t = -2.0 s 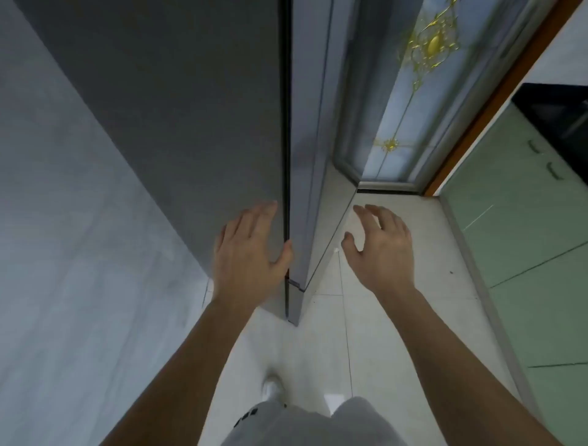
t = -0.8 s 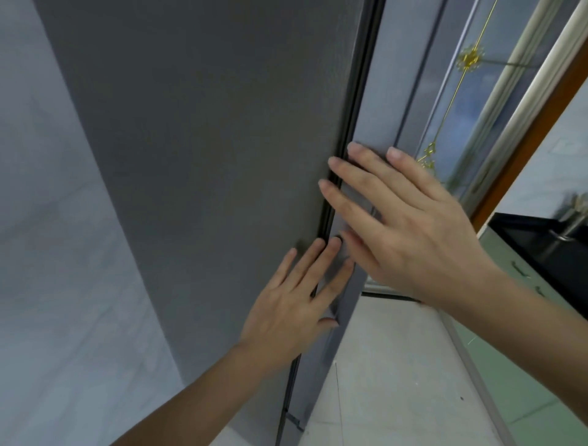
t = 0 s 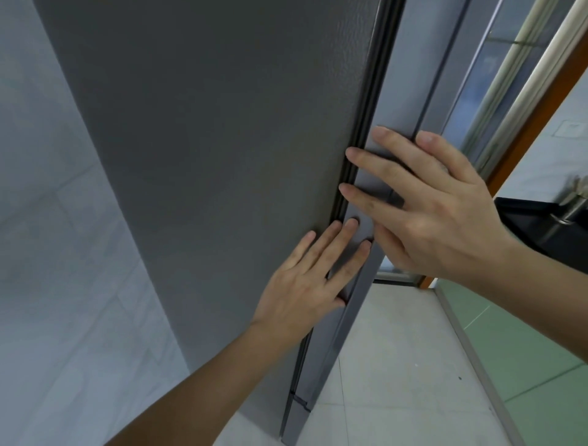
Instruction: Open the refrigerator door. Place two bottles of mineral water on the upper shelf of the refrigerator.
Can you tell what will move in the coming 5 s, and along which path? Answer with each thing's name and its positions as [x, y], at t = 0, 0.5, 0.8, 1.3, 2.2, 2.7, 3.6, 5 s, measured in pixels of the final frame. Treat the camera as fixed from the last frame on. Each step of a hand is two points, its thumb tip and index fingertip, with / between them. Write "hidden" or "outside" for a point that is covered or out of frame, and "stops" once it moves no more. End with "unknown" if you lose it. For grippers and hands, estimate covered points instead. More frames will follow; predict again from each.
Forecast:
gray upper refrigerator door: [400, 147] [475, 175] [508, 212] [489, 205] [451, 185] [451, 185] [451, 185] hidden
left hand: [341, 303]/[360, 236] [401, 320]/[418, 264] [389, 290]/[396, 251] [480, 293]/[524, 252] [469, 225]/[488, 190] [487, 220]/[490, 185] outside outside
right hand: [378, 201]/[353, 176] [461, 230]/[424, 208] outside/[559, 241] outside [523, 240]/[528, 203] [525, 225]/[523, 191] outside outside

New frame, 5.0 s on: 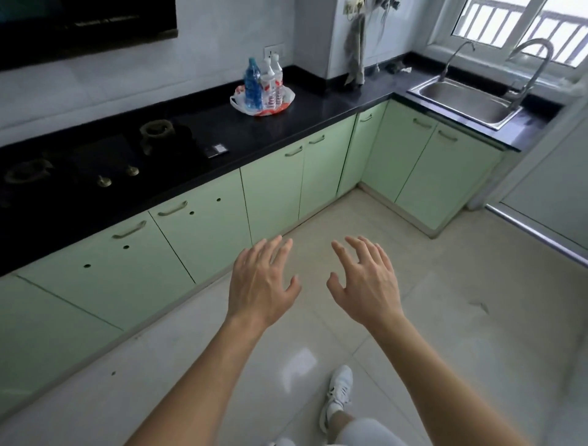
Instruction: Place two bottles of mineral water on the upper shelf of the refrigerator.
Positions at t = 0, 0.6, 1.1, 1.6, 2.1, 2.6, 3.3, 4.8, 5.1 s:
left hand: [294, 276]/[285, 243] [368, 188]/[358, 167] [367, 154]/[356, 141] [333, 112]/[323, 102] [317, 98]/[308, 90] [299, 80]/[287, 75] [287, 80]/[273, 72] [279, 88]/[262, 85] [279, 84]/[264, 84]
right hand: [334, 276]/[339, 246] [393, 189]/[393, 174] [388, 157]/[385, 145] [354, 114]/[354, 103] [334, 100]/[333, 91] [315, 77]/[310, 70] [300, 77]/[293, 69] [274, 92]/[272, 83] [275, 84]/[273, 79]

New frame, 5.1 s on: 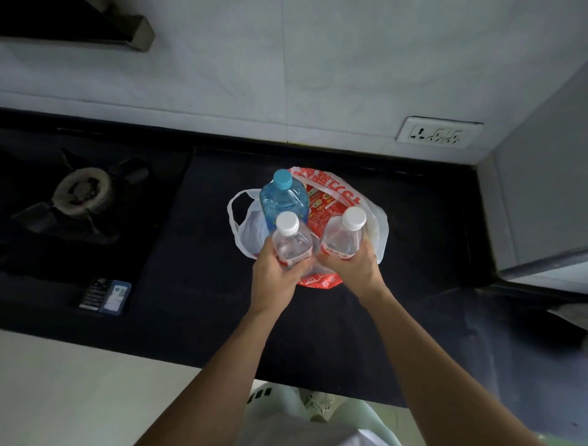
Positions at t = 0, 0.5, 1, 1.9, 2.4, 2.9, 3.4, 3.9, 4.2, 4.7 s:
clear water bottle with white cap: [293, 246] [282, 227] [273, 219] outside hidden hidden hidden hidden hidden hidden
clear water bottle with white cap: [343, 238] [383, 230] [375, 223] [107, 427] outside hidden hidden hidden hidden hidden
left hand: [316, 260]/[289, 233] [312, 238]/[292, 214] [303, 228]/[281, 202] outside unknown
right hand: [310, 253]/[336, 222] [346, 238]/[359, 212] [334, 235]/[357, 199] outside/[72, 403] outside unknown

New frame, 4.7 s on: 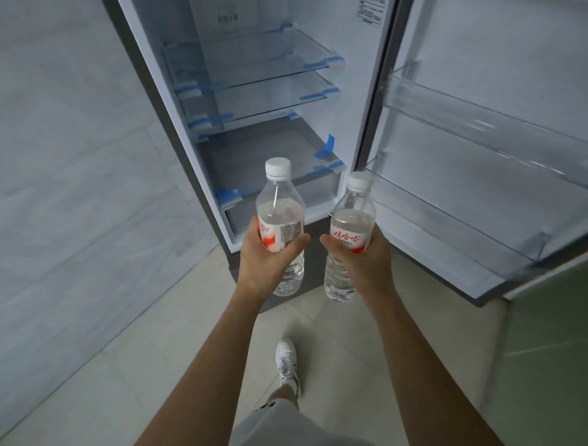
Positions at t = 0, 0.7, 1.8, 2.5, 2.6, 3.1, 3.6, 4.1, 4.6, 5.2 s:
clear water bottle with white cap: [281, 228] [260, 132] outside [221, 5] [219, 7] [217, 17] [216, 18] [207, 5] [203, 2] outside
clear water bottle with white cap: [349, 236] [313, 135] outside [264, 6] [264, 9] [257, 6] [258, 15] [246, 1] outside outside
left hand: [306, 236]/[282, 218] [279, 146]/[262, 132] [243, 0]/outside [240, 15]/outside [239, 17]/outside [247, 43]/[216, 14] [243, 62]/[217, 50] [232, 44]/[210, 33] [224, 44]/[208, 33] [253, 82]/[243, 68]
right hand: [322, 238]/[341, 222] [298, 148]/[317, 135] [261, 9]/outside [246, 16]/outside [246, 19]/[257, 3] [238, 28]/[254, 14] [250, 65]/[266, 47] [241, 46]/[254, 40] [234, 45]/[246, 41] [266, 74]/[269, 62]

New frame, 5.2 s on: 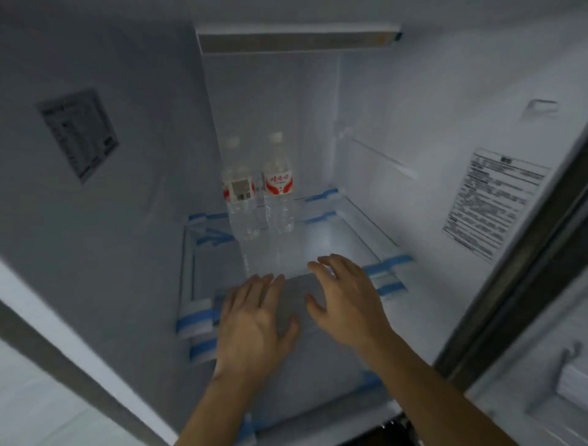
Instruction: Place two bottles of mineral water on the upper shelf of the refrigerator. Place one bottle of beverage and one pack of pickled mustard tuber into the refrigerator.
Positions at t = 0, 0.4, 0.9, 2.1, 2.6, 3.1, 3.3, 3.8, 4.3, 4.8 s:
left hand: [291, 317]/[278, 284] [337, 406]/[320, 356] outside unknown
right hand: [310, 297]/[315, 270] [356, 397]/[366, 356] outside unknown

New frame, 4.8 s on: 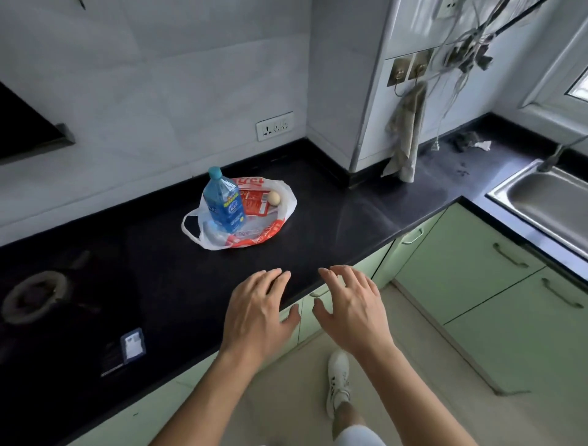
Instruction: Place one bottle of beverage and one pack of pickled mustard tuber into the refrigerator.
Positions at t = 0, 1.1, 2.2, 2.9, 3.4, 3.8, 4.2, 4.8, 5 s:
blue beverage bottle: [224, 202] [224, 202] [222, 201] [216, 204] [216, 204] [222, 198] [227, 189] [204, 193] [187, 209]
red pickled mustard packet: [254, 202] [254, 202] [248, 200] [242, 200] [234, 191] [261, 187] [288, 173] [273, 178] [253, 182]
left hand: [294, 306]/[284, 278] [253, 234]/[234, 223] [236, 208]/[213, 195] [229, 214]/[208, 198] [233, 212]/[208, 199] [238, 201]/[218, 192] [236, 182]/[222, 181] [215, 184]/[192, 182] [203, 197]/[172, 198]
right hand: [317, 302]/[324, 276] [283, 209]/[278, 190] [247, 214]/[246, 196] [247, 212]/[240, 193] [234, 190]/[230, 189] [261, 184]/[259, 184] [284, 165]/[285, 167] [270, 166]/[269, 164] [249, 171]/[248, 166]

